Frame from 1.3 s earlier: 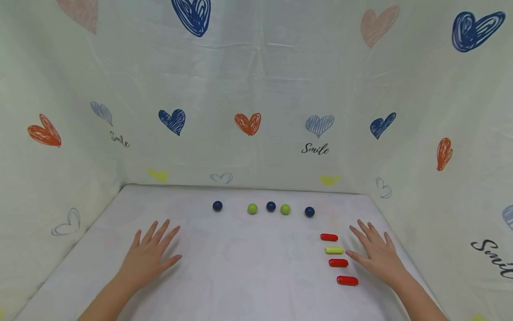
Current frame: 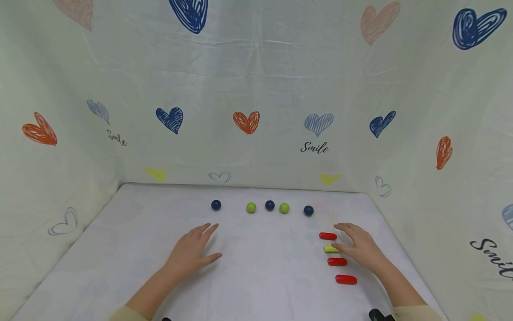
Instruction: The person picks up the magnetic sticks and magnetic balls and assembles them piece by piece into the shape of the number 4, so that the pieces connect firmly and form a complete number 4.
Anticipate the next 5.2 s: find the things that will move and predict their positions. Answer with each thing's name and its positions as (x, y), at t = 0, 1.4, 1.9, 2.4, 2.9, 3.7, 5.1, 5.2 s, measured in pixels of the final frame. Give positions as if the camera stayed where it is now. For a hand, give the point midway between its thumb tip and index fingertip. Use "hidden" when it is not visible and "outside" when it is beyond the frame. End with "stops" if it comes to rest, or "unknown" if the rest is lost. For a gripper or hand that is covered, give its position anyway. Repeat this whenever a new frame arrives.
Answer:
red magnetic stick: (328, 236) (328, 236) (327, 236) (327, 234) (320, 231) (293, 232) (249, 239) (248, 239)
left hand: (215, 242) (242, 249) (246, 246) (245, 242) (245, 238) (240, 229) (221, 218) (220, 217)
right hand: (333, 239) (323, 239) (322, 239) (323, 240) (316, 236) (289, 236) (243, 238) (242, 238)

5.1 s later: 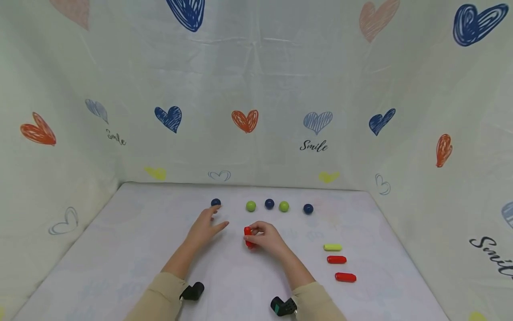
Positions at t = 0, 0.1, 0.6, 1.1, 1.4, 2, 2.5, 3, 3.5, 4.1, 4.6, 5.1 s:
dark blue magnetic ball: (216, 203) (216, 203) (216, 203) (216, 203) (216, 203) (216, 203) (215, 203) (214, 203) (215, 203) (216, 204) (221, 208) (228, 212)
left hand: (221, 216) (220, 216) (216, 210) (213, 206) (211, 204) (212, 205) (212, 205) (211, 204) (210, 205) (212, 206) (217, 209) (225, 214)

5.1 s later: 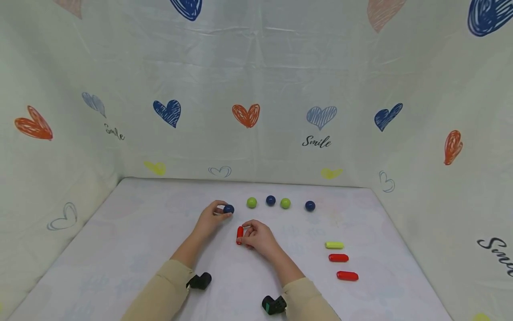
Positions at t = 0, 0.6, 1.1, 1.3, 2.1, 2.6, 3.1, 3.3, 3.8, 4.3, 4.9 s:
dark blue magnetic ball: (228, 210) (235, 215) (236, 216) (236, 218) stops
left hand: (226, 211) (232, 217) stops

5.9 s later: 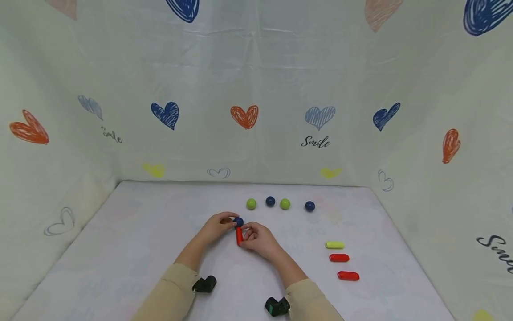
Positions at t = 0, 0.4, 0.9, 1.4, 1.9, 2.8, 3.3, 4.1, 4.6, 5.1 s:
right hand: (237, 239) (237, 239) (237, 240) (246, 232) (253, 216) (248, 205) (248, 205) (247, 207) (249, 209) (251, 213)

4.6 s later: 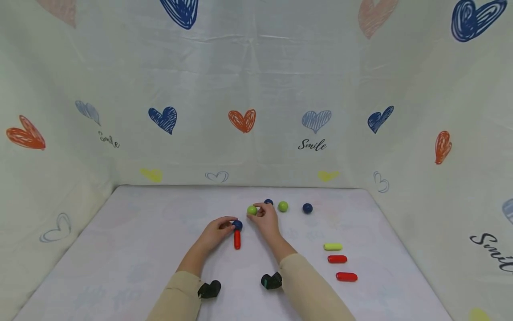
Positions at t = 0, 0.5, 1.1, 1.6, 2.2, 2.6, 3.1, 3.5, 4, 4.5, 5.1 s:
green magnetic ball: (252, 210) (255, 214) (257, 223) (256, 230) (255, 236) (253, 242) (248, 247) (245, 250) (244, 253) stops
right hand: (247, 212) (250, 215) (252, 225) (252, 233) (251, 238) (249, 245) (244, 251) (242, 255) stops

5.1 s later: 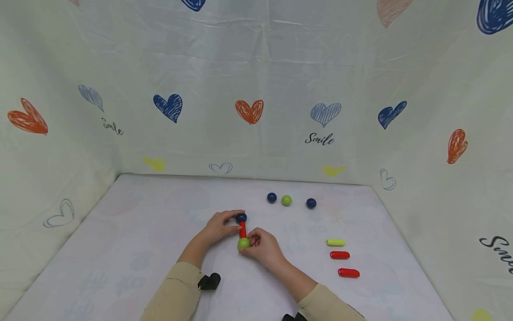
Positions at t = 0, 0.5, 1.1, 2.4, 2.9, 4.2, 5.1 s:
right hand: (241, 248) (240, 247) (239, 241) (266, 245) (288, 244) (328, 253) (337, 259)

